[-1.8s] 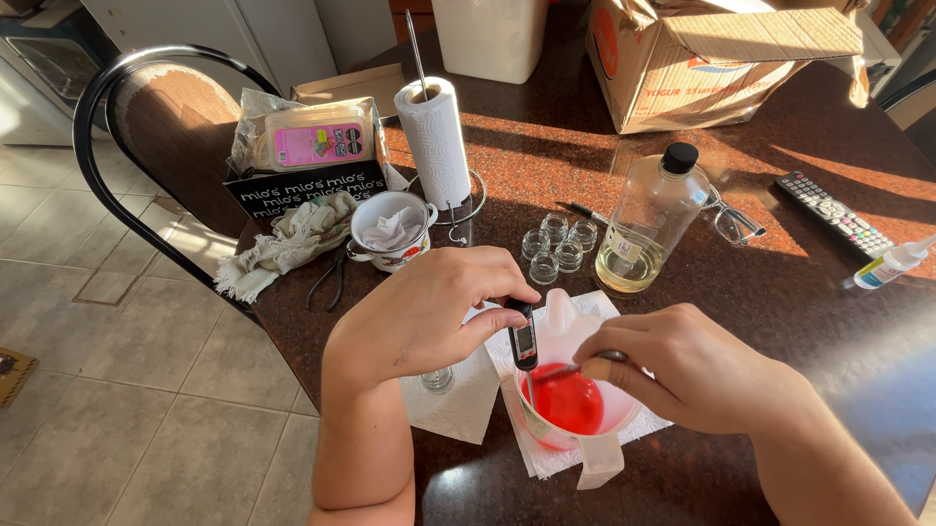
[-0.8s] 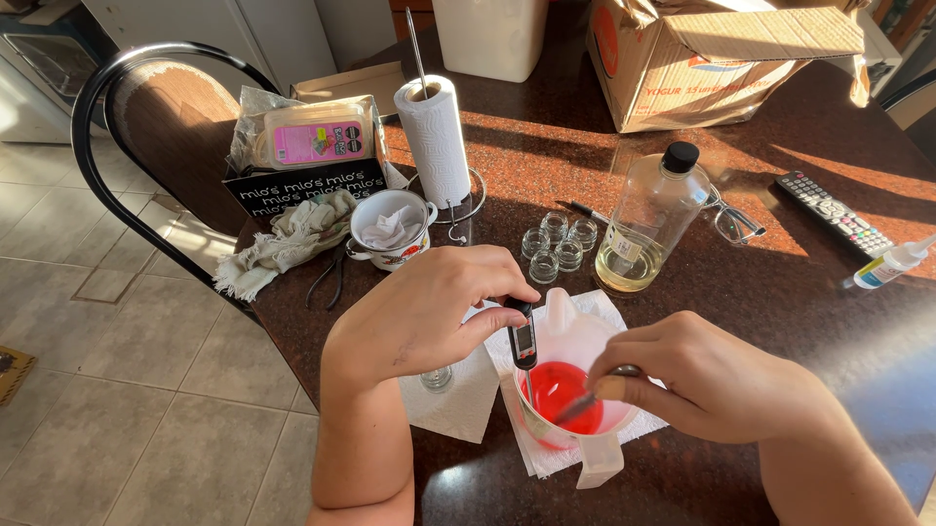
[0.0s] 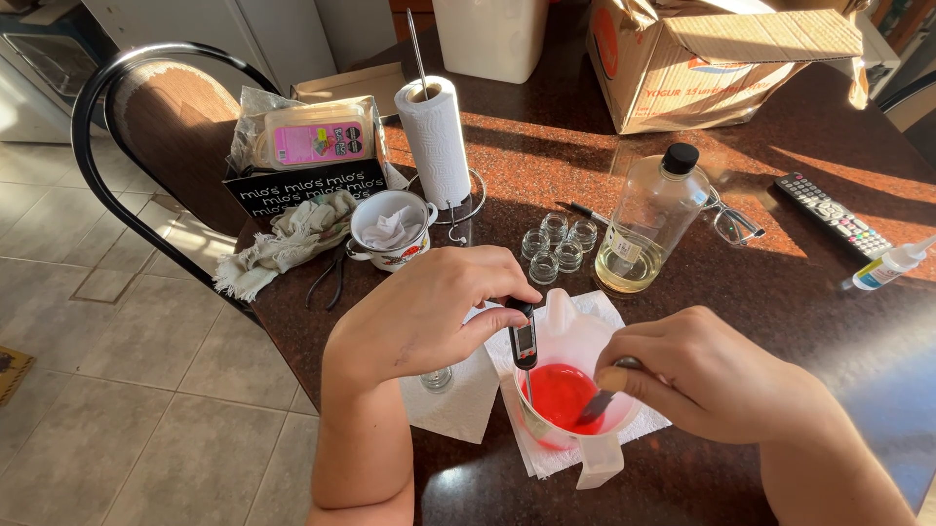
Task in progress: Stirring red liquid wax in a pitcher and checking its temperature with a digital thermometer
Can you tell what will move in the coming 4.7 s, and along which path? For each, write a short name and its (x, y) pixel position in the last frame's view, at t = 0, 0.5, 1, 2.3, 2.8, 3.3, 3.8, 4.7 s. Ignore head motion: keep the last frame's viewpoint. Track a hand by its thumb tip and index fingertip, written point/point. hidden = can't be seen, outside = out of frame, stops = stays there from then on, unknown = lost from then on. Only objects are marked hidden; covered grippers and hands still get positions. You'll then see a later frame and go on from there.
metal stirring knife: (605, 394) (576, 371) (602, 396) (576, 369) (600, 395) (609, 382) (586, 364) (586, 363)
right hand: (602, 383)/(601, 388) (590, 376)/(579, 379) (602, 384)/(599, 393) (585, 380)/(580, 378) (601, 382)/(596, 387) (599, 368)/(609, 378) (593, 355)/(591, 366) (594, 354)/(595, 366)

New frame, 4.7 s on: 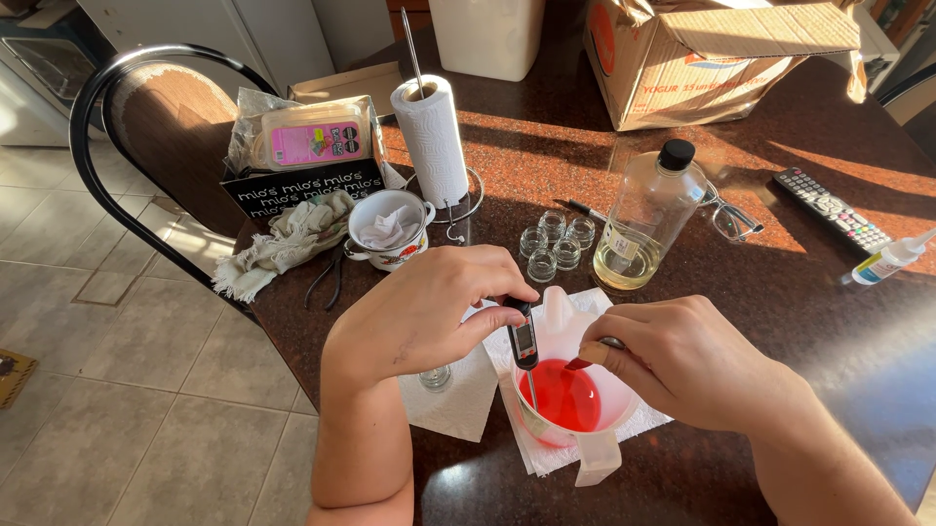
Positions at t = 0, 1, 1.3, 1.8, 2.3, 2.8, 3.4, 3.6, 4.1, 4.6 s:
metal stirring knife: (584, 361) (582, 363) (582, 363) (574, 363) (574, 375) (583, 395) (608, 393) (572, 372) (598, 396) (606, 382)
right hand: (591, 352)/(592, 363) (590, 355)/(592, 364) (590, 354)/(592, 365) (586, 360)/(580, 362) (588, 378)/(576, 384) (595, 388)/(590, 397) (601, 376)/(603, 380) (585, 374)/(577, 379) (599, 380)/(597, 386) (598, 366)/(609, 373)

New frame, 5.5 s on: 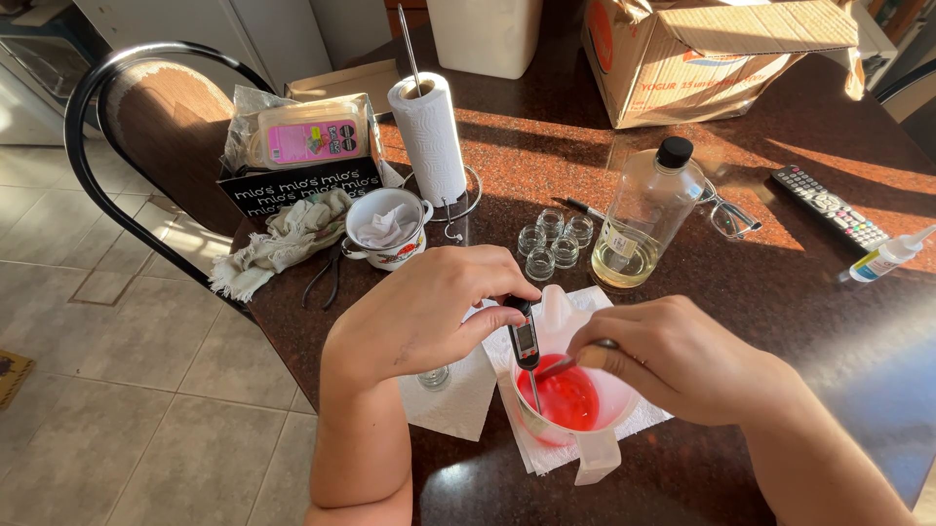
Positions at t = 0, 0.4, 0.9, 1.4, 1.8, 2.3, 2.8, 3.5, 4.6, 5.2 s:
black digital probe thermometer: (524, 342) (522, 343) (523, 343) (525, 344) (556, 357) (569, 349) (583, 355) (576, 340) (577, 343) (568, 324)
metal stirring knife: (567, 362) (572, 381) (571, 381) (586, 385) (583, 380) (588, 378) (597, 383) (574, 365) (544, 365) (550, 358)
translucent plastic pitcher: (570, 390) (570, 390) (570, 390) (570, 390) (570, 390) (570, 390) (570, 391) (581, 386) (506, 377) (500, 364)
left hand: (523, 322)/(534, 304) (522, 323)/(534, 304) (523, 320)/(534, 304) (524, 322)/(535, 305) (563, 338)/(577, 325) (551, 344)/(570, 297) (568, 477)/(484, 318) (595, 447)/(542, 331) (535, 386)/(463, 361) (539, 383)/(459, 348)
right hand: (581, 360)/(569, 362) (585, 373)/(582, 387) (585, 378)/(577, 387) (588, 366)/(585, 372) (564, 364)/(567, 348) (568, 346)/(591, 347) (587, 358)/(606, 359) (589, 347)/(582, 332) (603, 341)/(586, 320) (571, 339)/(567, 312)

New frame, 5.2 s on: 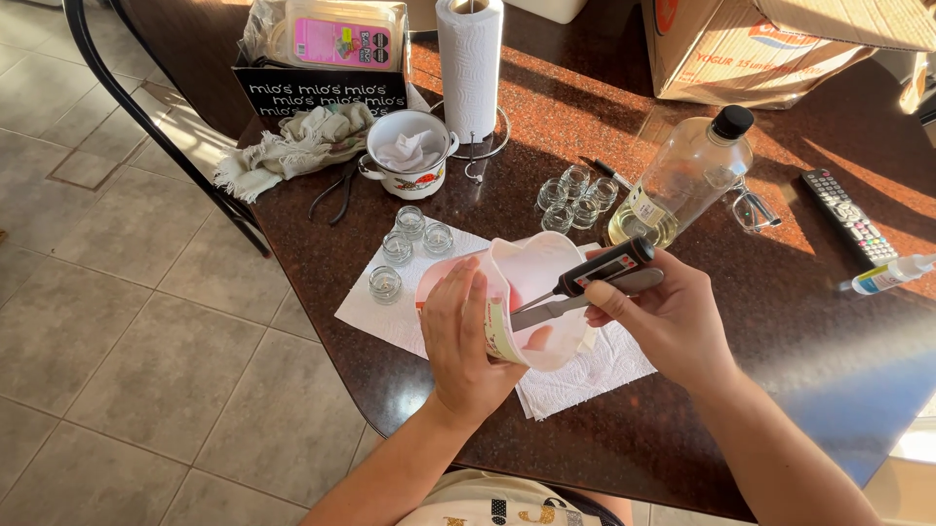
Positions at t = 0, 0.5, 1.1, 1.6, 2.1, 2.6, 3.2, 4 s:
black digital probe thermometer: (589, 273) (592, 323) (590, 325) (606, 340) (584, 369) (613, 307) (604, 325) (603, 324)
metal stirring knife: (565, 304) (555, 323) (553, 316) (577, 350) (553, 366) (577, 314) (582, 349) (568, 310)
translucent plastic pitcher: (516, 300) (525, 311) (528, 319) (543, 335) (552, 330) (554, 329) (550, 326) (555, 332)
left hand: (551, 324)/(482, 274) (555, 339)/(475, 285) (557, 345)/(483, 290) (566, 366)/(491, 303) (565, 379)/(499, 296) (573, 368)/(500, 296) (567, 366)/(498, 292) (573, 369)/(505, 295)
right hand: (591, 288)/(590, 262) (594, 340)/(603, 307) (590, 341)/(599, 306) (608, 355)/(616, 322) (582, 390)/(589, 348) (619, 321)/(623, 291) (615, 338)/(613, 310) (610, 345)/(616, 305)

